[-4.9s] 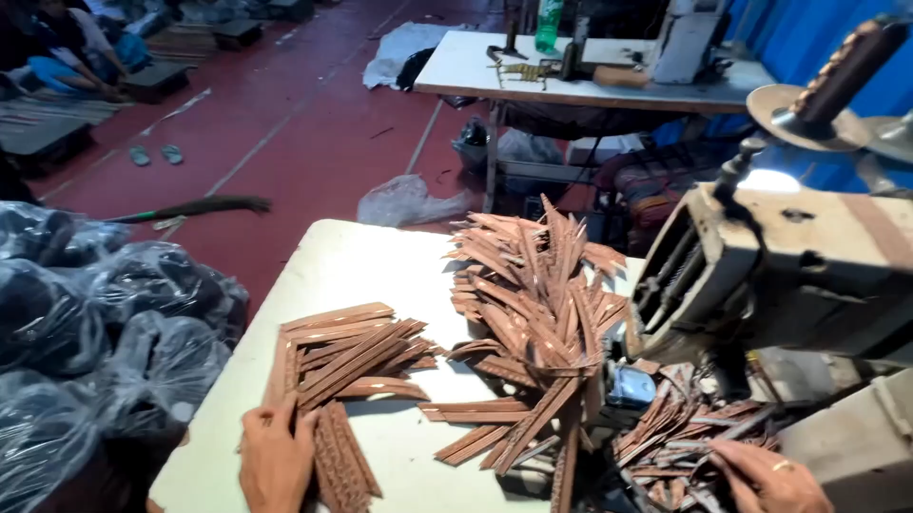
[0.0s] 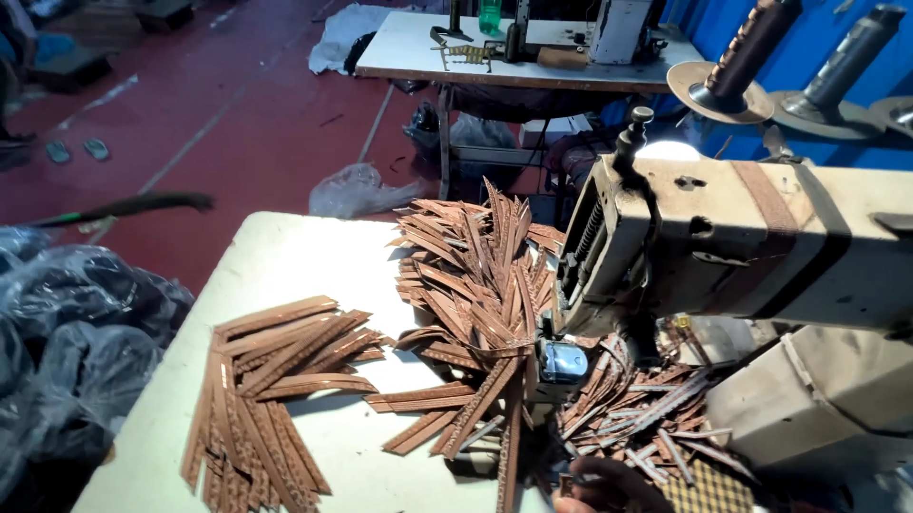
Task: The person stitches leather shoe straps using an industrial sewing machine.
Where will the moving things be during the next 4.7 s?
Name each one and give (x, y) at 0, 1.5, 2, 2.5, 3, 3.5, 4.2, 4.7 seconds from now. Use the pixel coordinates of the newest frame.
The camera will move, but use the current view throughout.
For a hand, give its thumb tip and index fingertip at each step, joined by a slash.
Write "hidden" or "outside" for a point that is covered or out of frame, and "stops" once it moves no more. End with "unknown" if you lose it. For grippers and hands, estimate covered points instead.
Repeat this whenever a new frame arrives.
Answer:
brown V-shaped leather strap: hidden (533, 465) (558, 424) (532, 384) (534, 375) (521, 376) (512, 353) (510, 349)
thin grey-backed leather strip: (562, 484) hidden (555, 361) hidden hidden hidden (546, 348) (548, 342)
right hand: (570, 504)/(581, 472) (552, 478)/(556, 446) (561, 473)/(570, 439) (548, 410)/(556, 368) (550, 406)/(556, 365) (551, 377)/(552, 353) (554, 384)/(548, 357) (558, 379)/(548, 355)

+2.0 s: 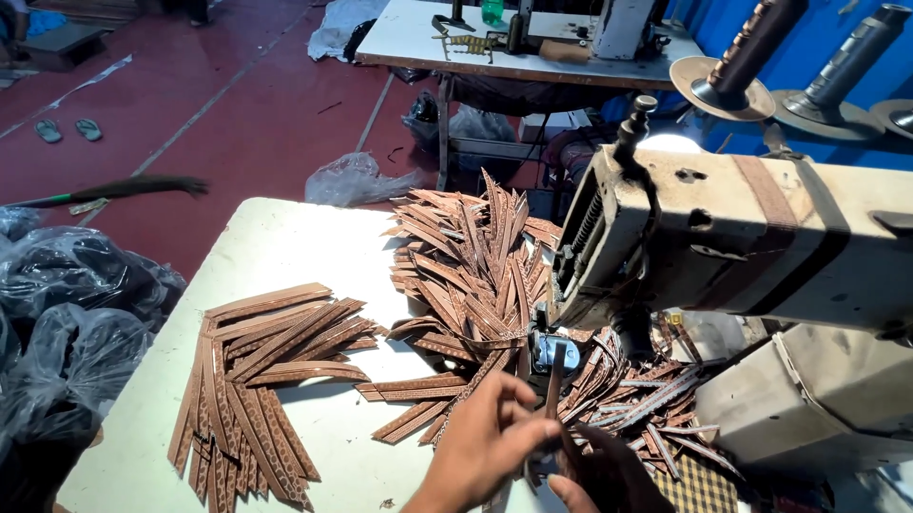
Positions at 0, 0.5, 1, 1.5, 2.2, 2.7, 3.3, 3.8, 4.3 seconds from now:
brown V-shaped leather strap: (559, 432) (536, 392) (538, 383) (525, 382) (517, 359) (515, 355) (518, 362) (521, 362) (508, 337)
thin grey-backed leather strip: (558, 368) hidden hidden hidden (549, 355) (551, 349) hidden hidden hidden
left hand: (552, 427)/(528, 403) (534, 370)/(519, 363) (533, 366)/(518, 361) (515, 360)/(524, 356) (527, 367)/(522, 342) (525, 360)/(520, 339) (552, 411)/(548, 395) (509, 344)/(512, 348) (513, 377)/(529, 373)
right hand: (561, 482)/(571, 447) (550, 417)/(558, 375) (551, 414)/(559, 372) (553, 384)/(555, 360) (557, 392)/(551, 364) (561, 387)/(551, 361) (591, 403)/(591, 375) (556, 398)/(546, 378) (563, 393)/(557, 368)

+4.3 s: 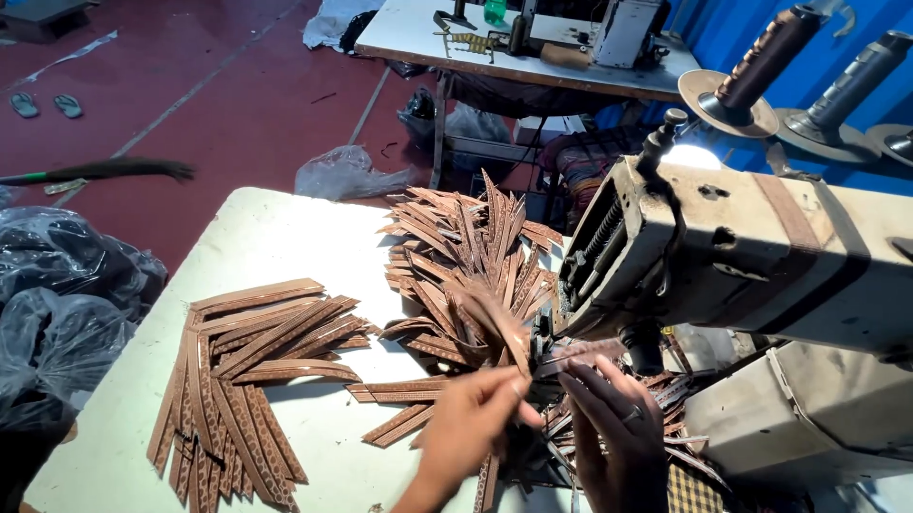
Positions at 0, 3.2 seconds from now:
brown V-shaped leather strap: (514, 342) (468, 352)
left hand: (520, 382)/(535, 379) (260, 367)/(234, 352)
right hand: (571, 401)/(567, 376) (638, 419)/(646, 403)

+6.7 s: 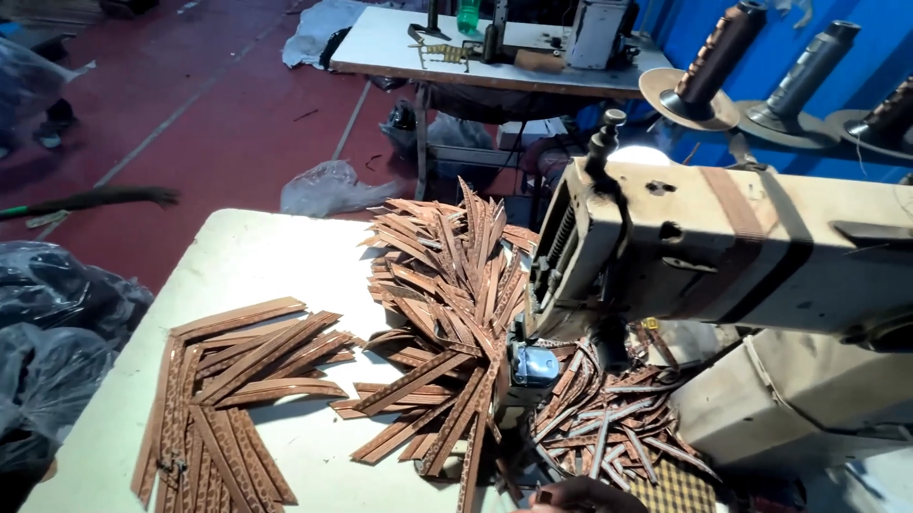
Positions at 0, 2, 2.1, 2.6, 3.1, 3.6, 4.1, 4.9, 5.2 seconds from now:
brown V-shaped leather strap: hidden (536, 496) (528, 477) (525, 419) (515, 407) (500, 385) (493, 372) (511, 369) (512, 362)
thin grey-backed leather strip: (511, 484) (513, 476) (509, 450) (529, 372) hidden hidden hidden (527, 349) (530, 349)
right hand: (555, 498)/(561, 488) (553, 480)/(551, 462) outside/(546, 501) (537, 447)/(547, 394) (528, 417)/(540, 374) (525, 383)/(537, 365) (533, 409)/(536, 381) (536, 389)/(533, 362) (565, 400)/(561, 369)

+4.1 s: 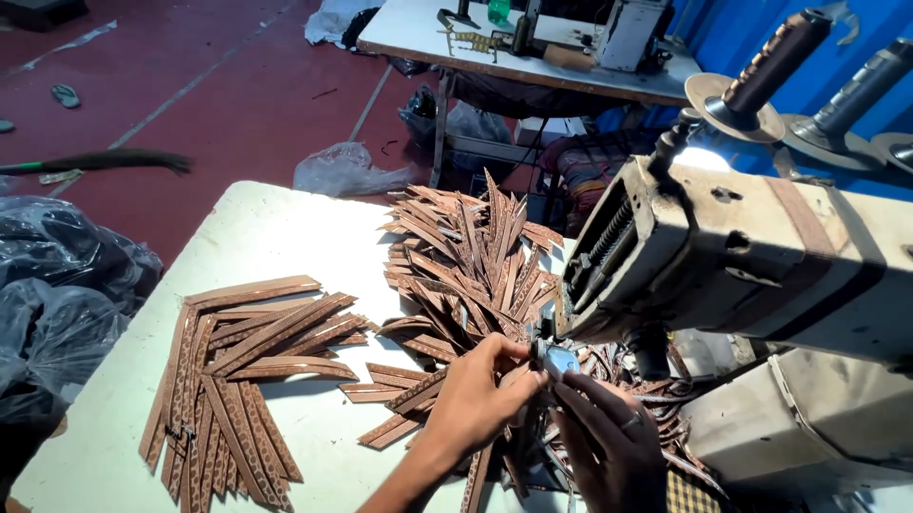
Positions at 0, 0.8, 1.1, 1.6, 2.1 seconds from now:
brown V-shaped leather strap: (519, 373) (538, 372) (539, 366) (536, 367) (528, 362)
left hand: (541, 376)/(526, 358) (529, 369)/(528, 332) (524, 372)/(518, 351) (531, 389)/(523, 366) (520, 322)/(521, 314)
right hand: (559, 415)/(565, 387) (564, 395)/(563, 368) (592, 409)/(591, 378) (555, 431)/(556, 398) (543, 448)/(555, 403)

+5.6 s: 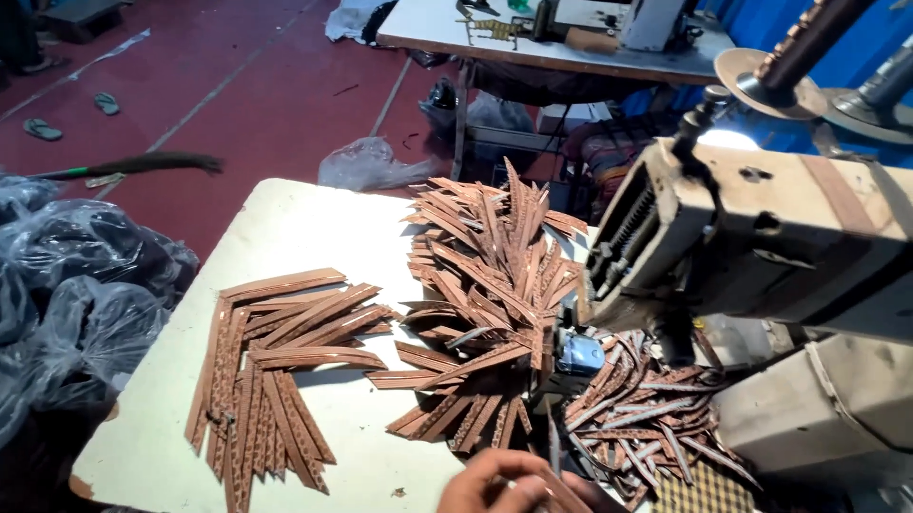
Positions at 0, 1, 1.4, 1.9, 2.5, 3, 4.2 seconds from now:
brown V-shaped leather strap: (549, 492) (555, 478) outside outside outside outside (559, 399)
thin grey-backed leather strip: hidden (540, 458) (565, 467) (580, 485) (578, 492) (576, 481) (561, 362)
left hand: (529, 485)/(527, 462) (539, 468)/(541, 461) (560, 509)/(571, 490) outside outside/(567, 511) outside (558, 369)/(542, 358)

